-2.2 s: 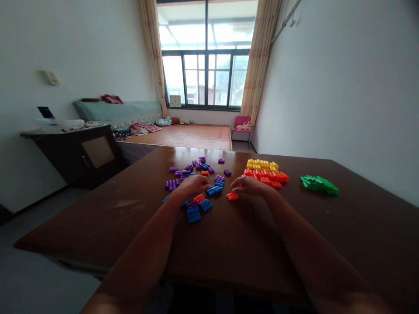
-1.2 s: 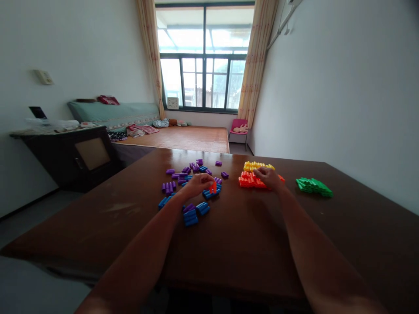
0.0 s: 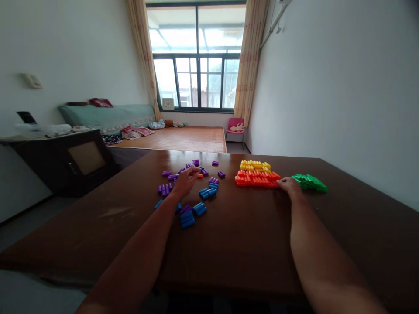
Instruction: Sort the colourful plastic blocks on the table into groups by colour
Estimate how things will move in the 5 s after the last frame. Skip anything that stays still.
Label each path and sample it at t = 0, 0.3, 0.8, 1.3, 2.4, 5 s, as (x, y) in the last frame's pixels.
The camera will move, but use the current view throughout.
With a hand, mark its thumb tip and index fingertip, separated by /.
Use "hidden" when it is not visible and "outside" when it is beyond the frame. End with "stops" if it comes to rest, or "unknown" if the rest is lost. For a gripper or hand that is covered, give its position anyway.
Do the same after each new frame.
orange plastic block: (200, 176) (200, 176) (201, 182) (221, 179) hidden hidden
left hand: (198, 173)/(200, 171) (189, 174)/(193, 170) (201, 182)/(203, 182) (214, 186)/(216, 178) (172, 206)/(167, 195) unknown
right hand: (278, 181)/(281, 184) (275, 172)/(276, 175) (252, 168)/(254, 171) (225, 179)/(228, 178) (206, 188)/(207, 185) (222, 187)/(216, 183)

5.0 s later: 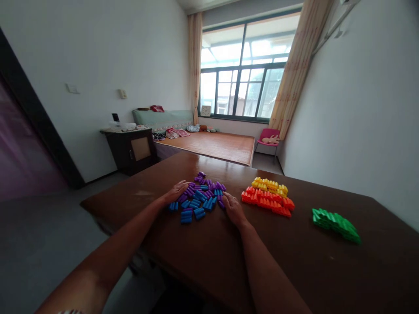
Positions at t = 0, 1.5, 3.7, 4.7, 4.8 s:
group of orange blocks: (268, 201) (268, 201) hidden (279, 204) (279, 204)
right hand: (224, 197)/(222, 193) (232, 178)/(237, 180) unknown

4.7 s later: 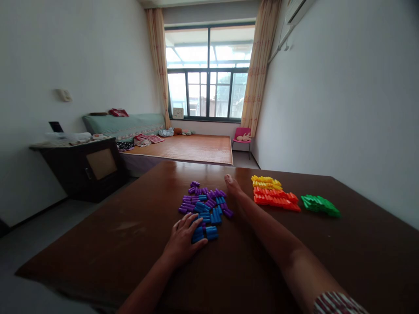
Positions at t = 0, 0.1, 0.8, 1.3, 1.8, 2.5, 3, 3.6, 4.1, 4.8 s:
purple plastic block: (228, 212) (228, 212) (228, 212) (228, 212) (238, 213) (238, 210) (254, 218) (271, 216) stops
purple plastic block: hidden hidden hidden hidden hidden (214, 216) (214, 216) (217, 214) (219, 213) (257, 217)
left hand: (204, 240)/(203, 220) (205, 239)/(203, 220) (216, 224)/(215, 210) (211, 214)/(213, 212) (205, 208)/(207, 205) (202, 208)/(205, 203) (204, 210)/(209, 207) (222, 211)/(226, 211) (217, 220)/(219, 214) (253, 222)/(258, 216)
right hand: (227, 177)/(227, 176) (222, 185)/(220, 184) (233, 225)/(237, 213) (236, 226)/(237, 215) (238, 215)/(237, 212) (242, 212)/(240, 202) (256, 220)/(249, 213) (269, 221)/(263, 212) stops

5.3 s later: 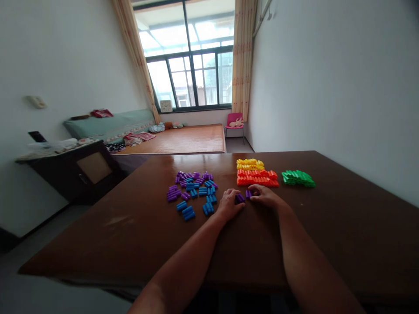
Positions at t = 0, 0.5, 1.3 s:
left hand: (244, 205)/(242, 195) (242, 199)/(245, 196) (227, 187)/(231, 180)
right hand: (252, 199)/(248, 191) (251, 200)/(247, 194) (250, 187)/(249, 187)

